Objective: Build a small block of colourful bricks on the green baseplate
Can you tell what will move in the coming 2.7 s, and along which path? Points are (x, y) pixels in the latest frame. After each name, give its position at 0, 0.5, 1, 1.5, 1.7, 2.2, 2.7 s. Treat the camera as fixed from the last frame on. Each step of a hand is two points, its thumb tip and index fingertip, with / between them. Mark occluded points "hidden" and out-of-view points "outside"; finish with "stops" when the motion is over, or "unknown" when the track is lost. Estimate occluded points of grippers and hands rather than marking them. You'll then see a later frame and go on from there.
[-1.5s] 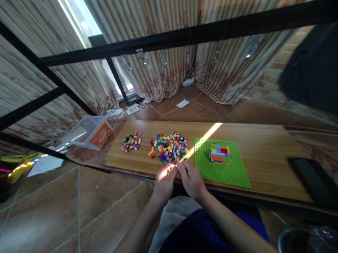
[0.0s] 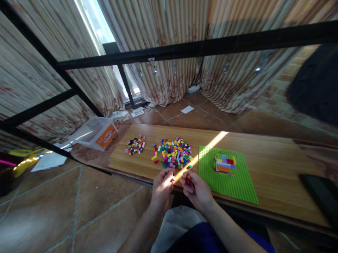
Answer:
small pink brick: (187, 181) (182, 152) (175, 147) hidden hidden hidden hidden
left hand: (174, 171)/(174, 172) (165, 153)/(167, 156) (160, 155)/(164, 157) (169, 171)/(162, 157) (170, 168)/(163, 156) (155, 163)/(150, 157) (160, 166)/(160, 160)
right hand: (187, 171)/(185, 178) (179, 145)/(180, 145) (174, 140)/(173, 141) (177, 140)/(175, 142) (188, 140)/(187, 141) (192, 144)/(188, 141) (185, 148)/(185, 147)

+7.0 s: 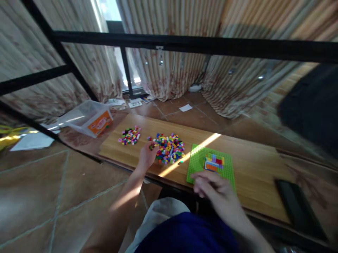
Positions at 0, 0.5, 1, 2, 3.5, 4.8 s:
yellow brick: hidden (196, 171) (213, 172) (223, 166) hidden hidden
left hand: (159, 147)/(159, 145) (196, 167)/(196, 167) (202, 170)/(200, 168) (201, 176)/(198, 175) (201, 160)/(201, 159) (188, 165)/(186, 163)
right hand: (190, 179)/(186, 173) (197, 177)/(198, 174) (216, 176)/(214, 173) (225, 169)/(223, 169) (216, 164)/(215, 162) (216, 164)/(215, 167)

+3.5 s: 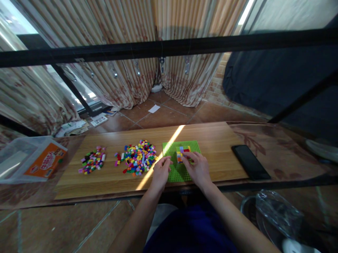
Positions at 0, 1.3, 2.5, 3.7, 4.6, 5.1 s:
left hand: (170, 159)/(171, 158) (158, 170)/(157, 168) (157, 170)/(153, 167) (190, 165)/(188, 155) (191, 169)/(188, 154) (174, 178)/(172, 167)
right hand: (182, 157)/(182, 155) (183, 158)/(184, 159) (164, 168)/(160, 166) (192, 157)/(192, 153) (188, 153)/(189, 153) (191, 152)/(192, 152)

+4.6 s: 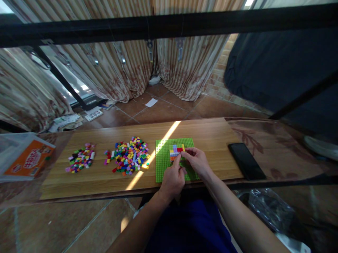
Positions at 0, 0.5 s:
left hand: (183, 168)/(182, 153) (165, 178)/(164, 167)

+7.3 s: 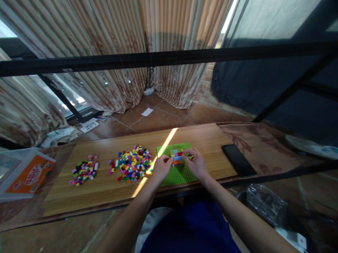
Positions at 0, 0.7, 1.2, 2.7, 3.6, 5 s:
left hand: (173, 158)/(172, 163) (173, 158)/(172, 160) (173, 157)/(171, 152) (137, 197)/(138, 192) (137, 198)/(139, 193) (137, 193)/(138, 185)
right hand: (183, 155)/(182, 154) (180, 154)/(181, 152) (180, 153)/(182, 150) (149, 173)/(148, 173) (150, 167)/(149, 166) (150, 164)/(149, 162)

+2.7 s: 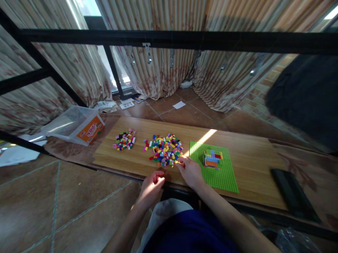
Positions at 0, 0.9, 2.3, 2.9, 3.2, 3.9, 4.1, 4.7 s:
lime green brick: hidden hidden hidden hidden (173, 158) (169, 168) (162, 168) (168, 168)
left hand: (164, 179)/(164, 175) (164, 180)/(164, 176) (164, 175)/(165, 169) (164, 175)/(166, 169) (170, 166)/(168, 162) (173, 169)/(173, 171) (167, 169)/(165, 173) (169, 169)/(169, 169)
right hand: (178, 162)/(177, 162) (180, 157)/(178, 156) (181, 155)/(179, 152) (178, 155)/(176, 153) (178, 160)/(175, 157) (174, 167)/(172, 167) (178, 160)/(176, 160) (172, 166)/(168, 163)

